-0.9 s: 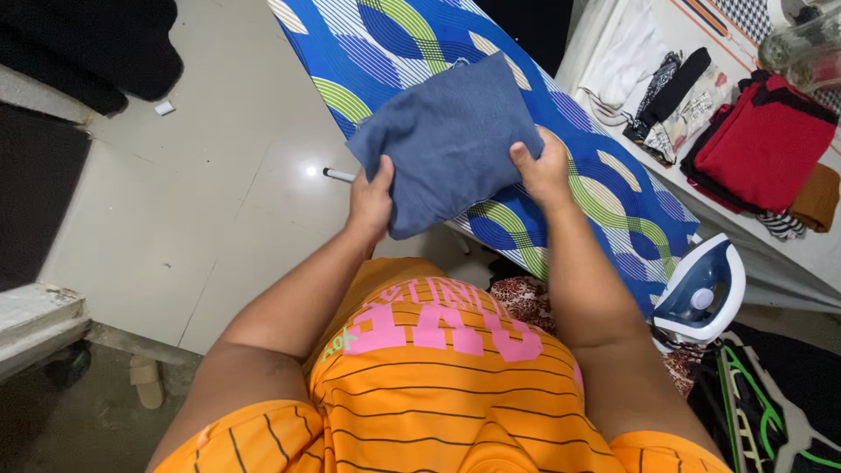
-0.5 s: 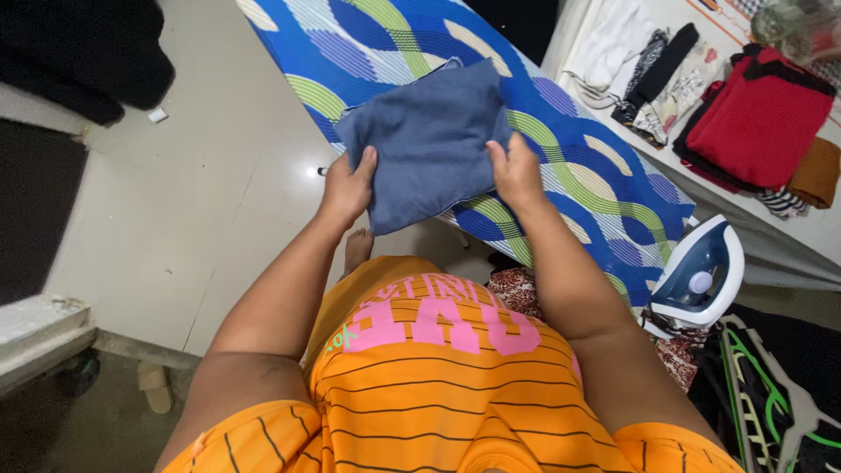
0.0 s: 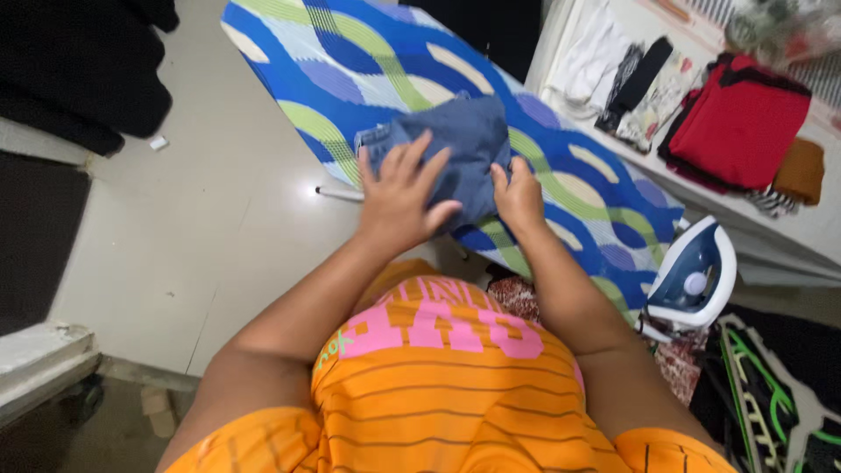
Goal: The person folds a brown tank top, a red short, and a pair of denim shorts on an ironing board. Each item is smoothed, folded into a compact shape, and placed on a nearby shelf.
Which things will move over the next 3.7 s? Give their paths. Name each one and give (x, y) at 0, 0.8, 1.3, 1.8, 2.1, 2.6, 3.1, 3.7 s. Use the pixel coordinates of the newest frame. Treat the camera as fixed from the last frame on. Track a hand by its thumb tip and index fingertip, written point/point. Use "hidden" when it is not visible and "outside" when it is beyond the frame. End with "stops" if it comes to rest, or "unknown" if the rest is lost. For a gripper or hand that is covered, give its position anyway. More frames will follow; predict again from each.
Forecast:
folded blue denim shorts: (440, 158) (438, 163) (463, 182) (559, 194) (668, 204) outside outside outside
left hand: (443, 203)/(428, 151) (463, 226)/(452, 148) (431, 200)/(396, 132) (544, 159)/(528, 141) (660, 164)/(649, 147) (817, 98)/(775, 89) (764, 197)/(789, 151) (609, 280)/(637, 254)
right hand: (493, 167)/(506, 168) (465, 176)/(485, 129) (493, 186)/(541, 151) (578, 221)/(575, 220) (687, 223)/(686, 237) outside (794, 193)/outside (619, 272)/(649, 277)

